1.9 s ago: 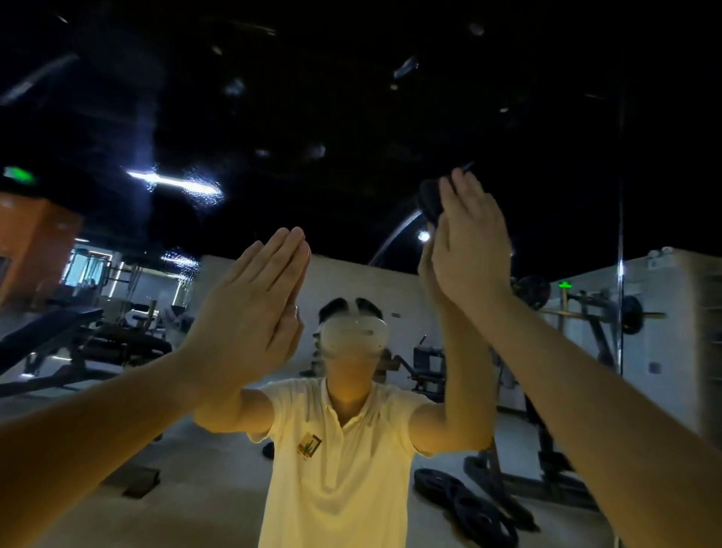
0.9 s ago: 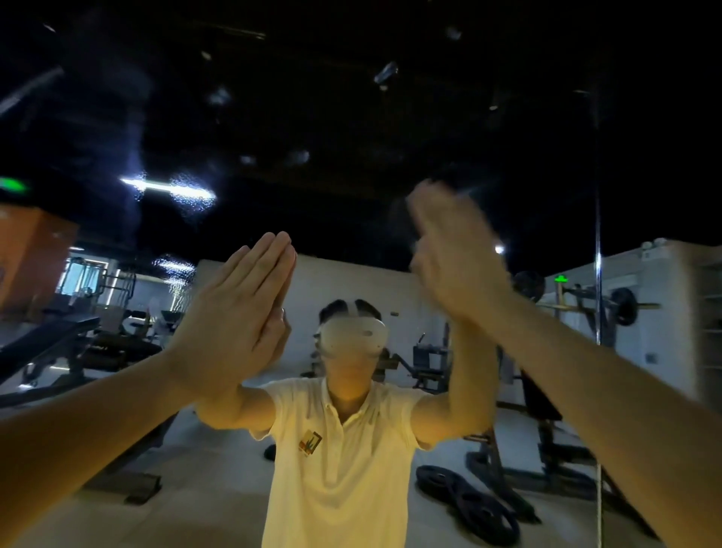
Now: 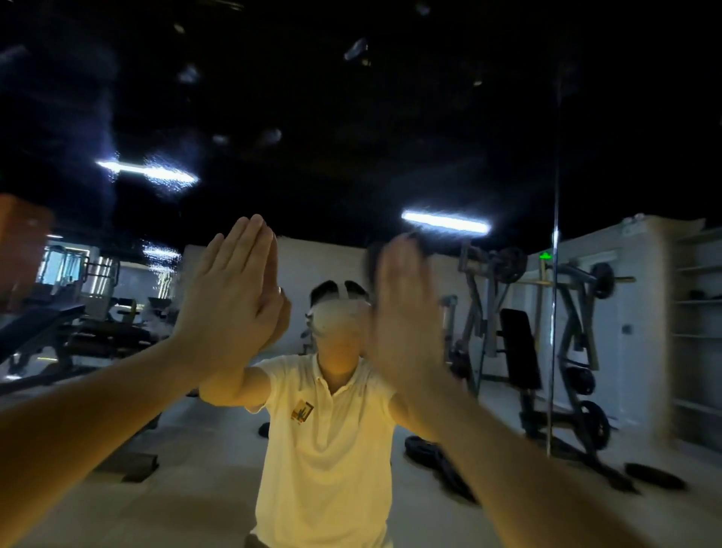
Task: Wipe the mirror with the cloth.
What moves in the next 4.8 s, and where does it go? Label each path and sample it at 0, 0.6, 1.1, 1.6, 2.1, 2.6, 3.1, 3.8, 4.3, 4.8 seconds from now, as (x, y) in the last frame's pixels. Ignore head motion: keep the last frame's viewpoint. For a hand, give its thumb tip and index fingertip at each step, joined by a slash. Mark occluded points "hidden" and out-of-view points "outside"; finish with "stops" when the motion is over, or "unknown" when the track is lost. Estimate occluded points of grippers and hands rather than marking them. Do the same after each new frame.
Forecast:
black cloth: (390, 260) (368, 289) (390, 259) (389, 240) (462, 159) (460, 255) (247, 410) (253, 446) (385, 444) (386, 441)
left hand: (275, 283)/(263, 230) (281, 337)/(269, 278) (278, 341)/(269, 280) (274, 336)/(270, 279) (265, 321)/(259, 264) (256, 351)/(238, 288) (214, 400)/(205, 342) (236, 445)/(220, 369) (258, 451)/(224, 367) (255, 456)/(224, 368)
right hand: (367, 294)/(393, 248) (362, 327)/(362, 278) (383, 242)/(386, 229) (390, 260)/(396, 231) (445, 180)/(474, 151) (439, 271)/(473, 238) (270, 446)/(241, 395) (256, 492)/(250, 429) (386, 474)/(401, 427) (372, 484)/(395, 446)

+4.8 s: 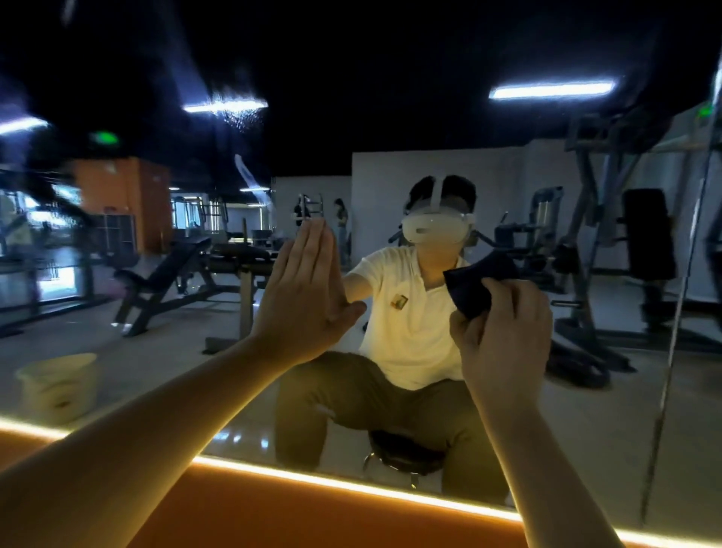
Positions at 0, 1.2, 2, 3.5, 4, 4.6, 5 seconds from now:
black cloth: (483, 285) (412, 234) (378, 178) (177, 160) (424, 88) (380, 27) outside
left hand: (362, 300)/(324, 229) (234, 308)/(224, 263) (184, 210)/(162, 162) (145, 202)/(156, 166) (193, 150)/(168, 91) (206, 79)/(175, 27) (176, 57)/(178, 32)
right hand: (470, 322)/(492, 287) (410, 245)/(434, 221) (360, 197)/(407, 175) (168, 204)/(176, 156) (411, 112)/(457, 78) (369, 52)/(412, 22) (222, 36)/outside

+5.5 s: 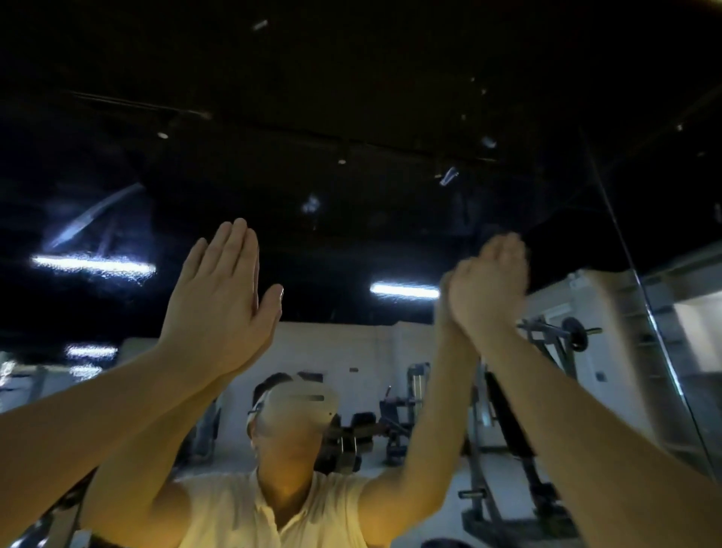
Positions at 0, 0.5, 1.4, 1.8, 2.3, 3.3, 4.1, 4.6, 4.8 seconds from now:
black cloth: (487, 255) (465, 221) (441, 216) (449, 224) (330, 267) (239, 233) outside outside (237, 172)
left hand: (276, 283)/(246, 231) (266, 264)/(239, 218) (269, 260)/(239, 210) (279, 259)/(241, 213) (264, 260)/(239, 211) outside outside stops
right hand: (467, 261)/(492, 253) (452, 247)/(471, 220) (408, 235)/(439, 208) (446, 246)/(458, 220) (298, 326)/(305, 265) (228, 279)/(239, 222) outside/(1, 232) (4, 328)/outside (208, 193)/(253, 161)

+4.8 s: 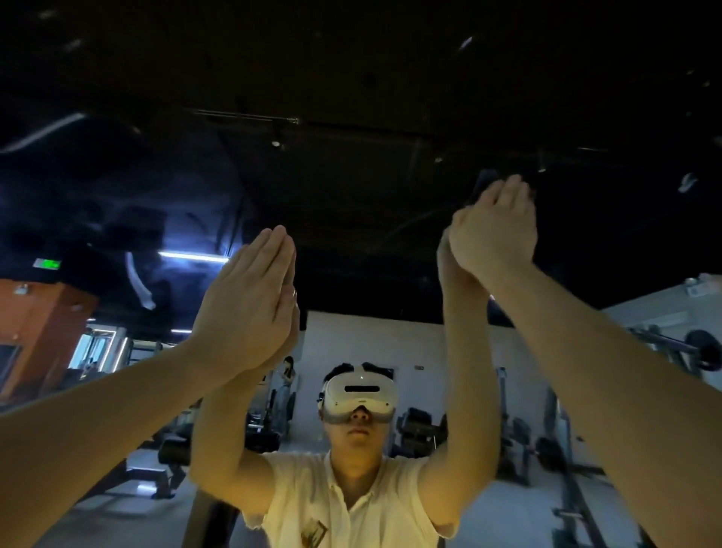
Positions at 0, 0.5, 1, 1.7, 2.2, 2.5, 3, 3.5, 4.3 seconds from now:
black cloth: (492, 190) (428, 205) (307, 251) (382, 281) (541, 308) (393, 334) (548, 377) (268, 444) (324, 539)
left hand: (291, 282)/(285, 238) (289, 284)/(283, 240) (285, 285)/(285, 239) (294, 324)/(283, 276) (319, 371)/(273, 308) (301, 372)/(273, 306) (285, 437)/(260, 372) (236, 461)/(241, 395) (233, 545)/(225, 458)
right hand: (466, 210)/(503, 179) (414, 233)/(434, 196) (289, 292)/(301, 240) (348, 320)/(379, 267) (527, 340)/(555, 299) (358, 376)/(396, 318) (535, 419)/(564, 371) (243, 515)/(260, 437) outside/(328, 525)

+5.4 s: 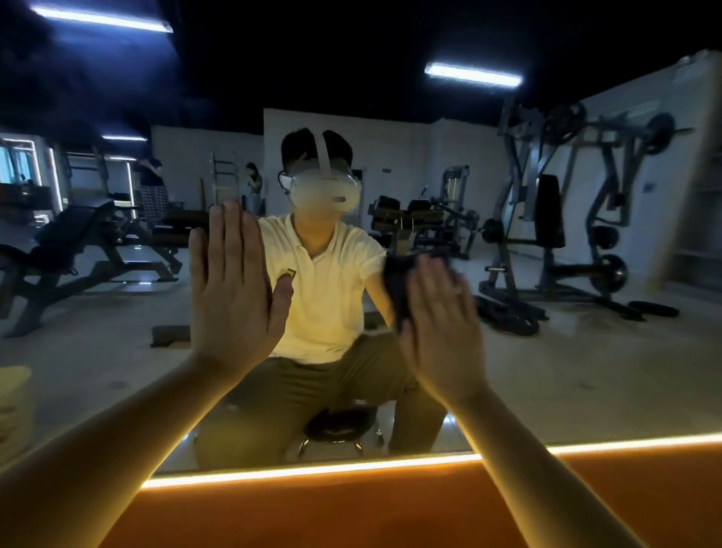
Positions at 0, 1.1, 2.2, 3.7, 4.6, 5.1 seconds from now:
black cloth: (413, 285) (353, 267) (143, 272) (92, 41) outside outside
left hand: (283, 266)/(241, 211) (188, 310)/(164, 243) (99, 290)/(89, 226) (7, 73)/outside outside outside
right hand: (407, 313)/(418, 268) (326, 294)/(362, 254) (129, 325)/(122, 264) (107, 95)/(104, 12) outside outside

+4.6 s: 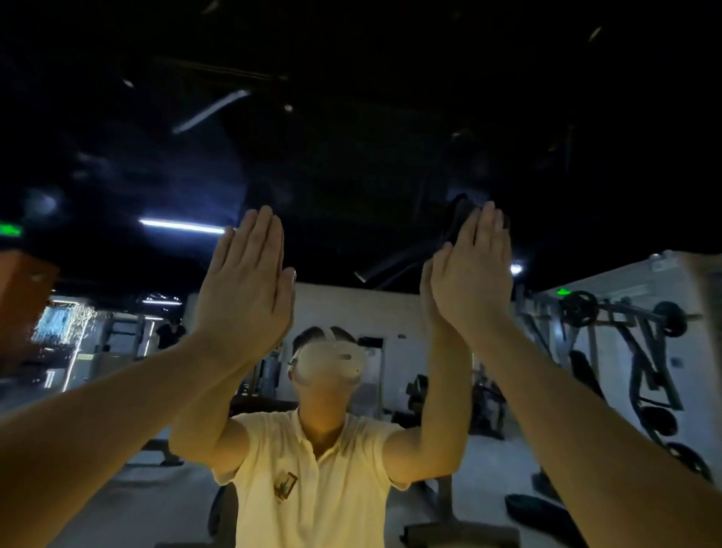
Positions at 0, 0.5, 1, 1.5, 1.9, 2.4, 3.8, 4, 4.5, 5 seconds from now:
black cloth: (467, 224) (493, 221) (429, 242) (429, 266) (443, 222) (534, 200) (507, 275) (320, 348) (410, 339) (313, 431)
left hand: (288, 267)/(271, 219) (282, 269)/(270, 220) (278, 272)/(270, 222) (297, 275)/(271, 221) (295, 275)/(269, 221) (297, 277)/(270, 223) (313, 357)/(251, 270) (303, 396)/(246, 300) (275, 484)/(240, 341) outside/(146, 426)
right hand: (451, 244)/(483, 214) (474, 240)/(508, 209) (415, 278)/(436, 232) (428, 309)/(434, 254) (411, 247)/(443, 208) (505, 212)/(543, 193) (470, 298)/(510, 266) (314, 407)/(320, 341) (377, 382)/(413, 322) (330, 470)/(318, 410)

